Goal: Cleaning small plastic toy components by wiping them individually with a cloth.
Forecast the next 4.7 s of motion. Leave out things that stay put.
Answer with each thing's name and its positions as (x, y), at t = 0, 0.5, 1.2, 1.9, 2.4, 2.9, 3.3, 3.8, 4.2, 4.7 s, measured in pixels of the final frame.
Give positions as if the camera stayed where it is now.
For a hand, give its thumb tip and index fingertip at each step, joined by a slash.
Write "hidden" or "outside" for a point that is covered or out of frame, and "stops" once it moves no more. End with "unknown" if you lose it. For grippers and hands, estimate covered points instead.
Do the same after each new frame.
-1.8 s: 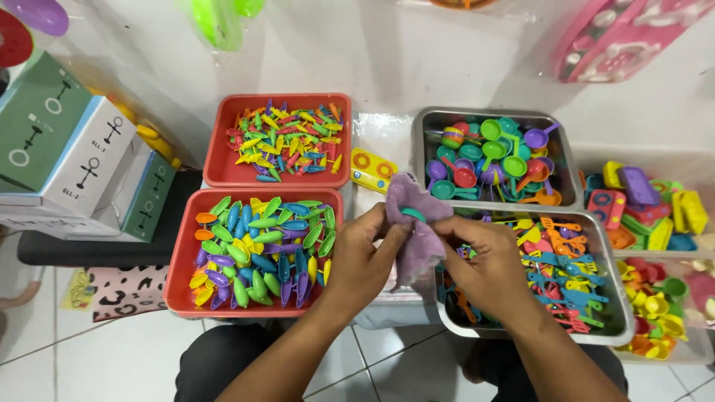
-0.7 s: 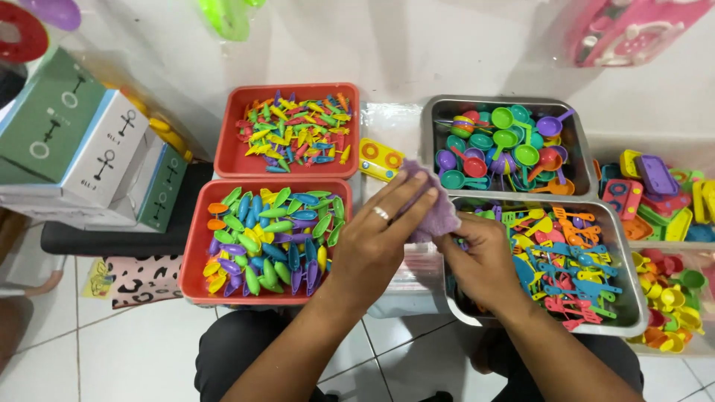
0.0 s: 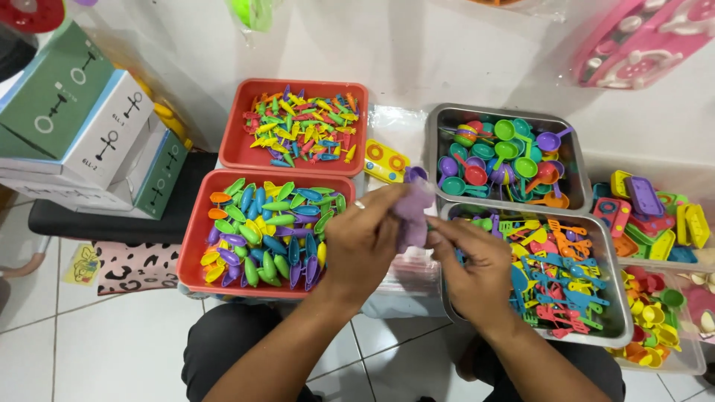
purple cloth: (413, 212) (422, 210) (435, 236) (424, 218) (427, 220) (358, 171) (342, 177) (363, 174) (365, 177) (389, 189)
teal toy pan: hidden (410, 200) (417, 201) (424, 201) (425, 196) (426, 216) (395, 190) stops
blue toy cutlery set: hidden hidden hidden hidden hidden hidden hidden hidden (518, 254) (540, 241)
left hand: (394, 203)/(412, 192) (407, 213)/(425, 220) (409, 220)/(411, 205) (423, 217)/(426, 215) (427, 214)/(434, 233) (342, 168)/(352, 166) (337, 171)/(335, 172) (351, 170)/(355, 168) (361, 172)/(359, 164) (379, 191)/(388, 171)
right hand: (434, 232)/(421, 226) (439, 226)/(423, 216) (464, 236)/(450, 228) (449, 228)/(435, 223) (447, 226)/(443, 226) (452, 224)/(448, 217) (428, 221)/(448, 184) (529, 221)/(522, 213) (518, 267)/(519, 254) (538, 241)/(540, 242)

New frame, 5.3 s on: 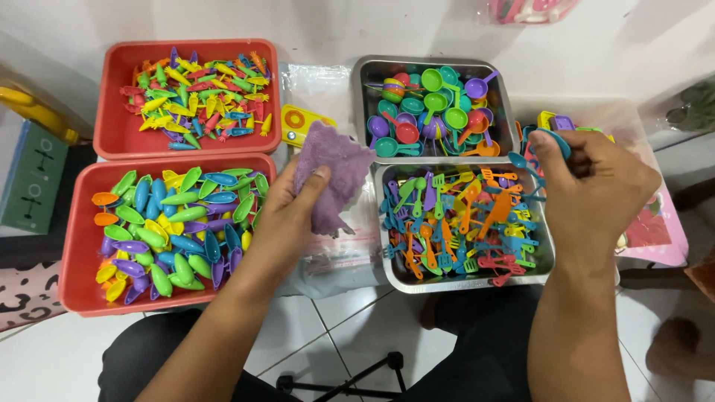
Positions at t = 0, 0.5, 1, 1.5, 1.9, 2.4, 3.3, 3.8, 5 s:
purple cloth: (333, 175) (357, 186) (363, 194) (339, 176) (359, 182) (366, 194) (355, 178) (385, 211) (379, 209)
blue toy cutlery set: (536, 163) (505, 163) (467, 172) (381, 176) (413, 165) (403, 180) (406, 183) (428, 182) (424, 187)
left hand: (321, 175)/(334, 157) (346, 188)/(358, 174) (348, 187)/(360, 175) (355, 176)/(344, 175) (353, 178)/(361, 211) (366, 185)/(367, 191) (339, 168)/(350, 162) (390, 199)/(392, 186) (382, 194)/(387, 196)
right hand: (538, 136)/(556, 136) (487, 146)/(503, 127) (490, 143)/(482, 141) (382, 214)/(391, 182) (390, 187)/(404, 171) (376, 210)/(385, 192) (378, 214)/(390, 190) (390, 199)/(407, 190) (385, 201)/(400, 194)

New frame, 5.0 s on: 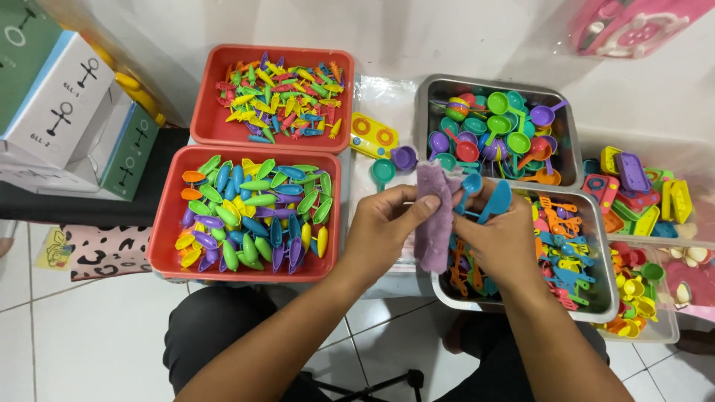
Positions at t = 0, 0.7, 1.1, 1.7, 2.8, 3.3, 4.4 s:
purple cloth: (435, 214) (420, 195) (404, 178) (426, 220) (425, 221) (434, 232) (412, 191)
blue toy cutlery set: (480, 198) (472, 185) (455, 191) (464, 187) (462, 201) hidden (481, 185)
left hand: (440, 201)/(443, 203) (426, 192)/(422, 179) (384, 167)/(399, 163) (433, 204)/(416, 221) (428, 215)/(437, 199) (440, 227)/(438, 230) (402, 184)/(412, 177)
right hand: (439, 208)/(455, 203) (445, 202)/(451, 189) (467, 212)/(470, 190) (465, 212)/(460, 205) (467, 208)/(458, 189) (451, 214)/(444, 204) (513, 176)/(511, 170)

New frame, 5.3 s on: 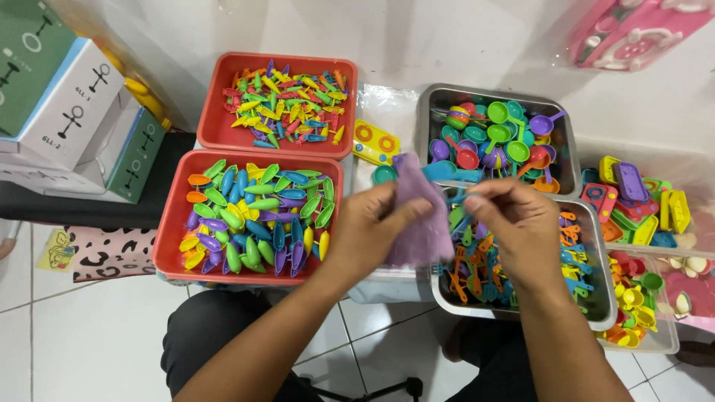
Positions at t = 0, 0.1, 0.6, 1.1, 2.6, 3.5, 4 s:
purple cloth: (419, 218) (390, 180) (342, 169) (433, 211) (493, 169) (436, 212) (434, 218)
blue toy cutlery set: (455, 188) (459, 183) (396, 188) stops
left hand: (432, 205)/(416, 216) (381, 168)/(387, 178) (335, 167)/(334, 175) (411, 219)/(414, 200) (374, 155)/(377, 146) (430, 226)/(421, 212) (428, 226)/(425, 207)
right hand: (469, 201)/(472, 193) (491, 184)/(492, 175) (431, 206)/(442, 178) (433, 219)/(442, 200) (505, 182)/(513, 157) (445, 210)/(435, 207) (445, 209)/(430, 196)

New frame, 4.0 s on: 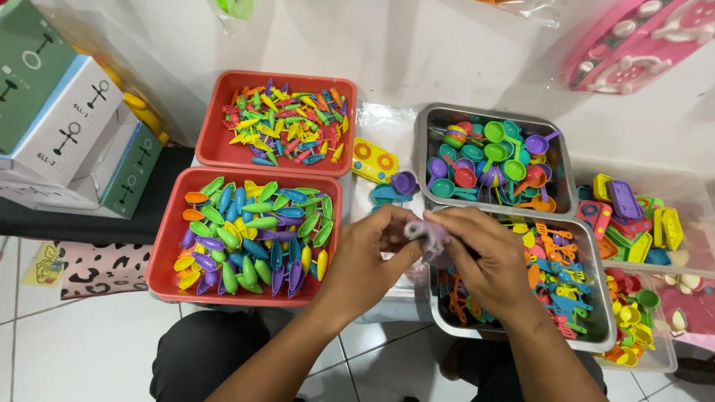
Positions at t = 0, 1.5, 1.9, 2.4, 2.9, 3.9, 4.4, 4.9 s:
purple cloth: (430, 239) (439, 243) (454, 213) (434, 242) (445, 250) (444, 251) (424, 243) (469, 217)
small green toy vegetable: hidden (412, 226) (404, 203) (432, 225) (439, 236) (446, 235) (422, 219) (411, 220)
left hand: (425, 246)/(421, 227) (417, 236)/(401, 196) (403, 213)/(396, 204) (427, 236)/(424, 224) (431, 236)/(409, 211) (431, 237)/(422, 230) (414, 226)/(411, 218) (373, 216)/(369, 212)
right hand: (441, 230)/(426, 217) (441, 234)/(443, 210) (480, 212)/(477, 192) (450, 236)/(439, 225) (447, 242)/(447, 236) (456, 241)/(444, 239) (432, 225)/(421, 209) (498, 198)/(485, 195)

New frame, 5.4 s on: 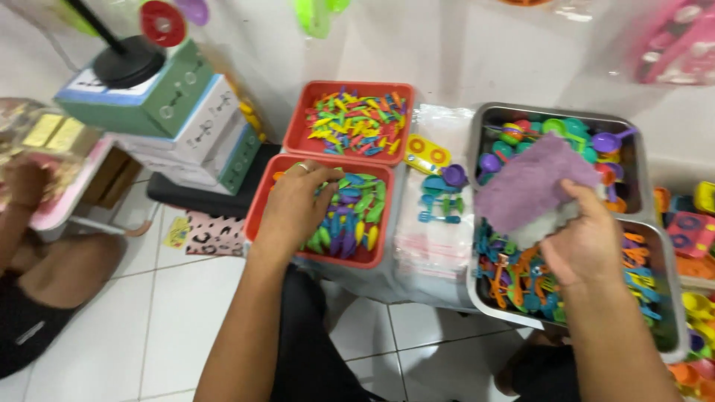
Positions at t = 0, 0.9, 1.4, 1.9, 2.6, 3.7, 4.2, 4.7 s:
purple cloth: (536, 190) (529, 193) (529, 193) (493, 199) (483, 232) (488, 238) (479, 230) (493, 214)
small blue toy vegetable: hidden (349, 185) (364, 173) (410, 189) (477, 212) hidden (472, 207) (472, 206)
left hand: (334, 189)/(338, 178) (354, 189)/(350, 181) (349, 181)/(363, 165) (484, 202)/(485, 190) (463, 211)/(463, 194) (459, 226)/(476, 194) (462, 220)/(474, 195) (465, 217)/(464, 198)
right hand: (569, 188)/(561, 167) (555, 191)/(550, 178) (550, 190)/(544, 180) (571, 200)/(489, 175) (481, 236)/(487, 224) (488, 211)/(482, 228) (472, 226)/(484, 226) (512, 198)/(500, 204)

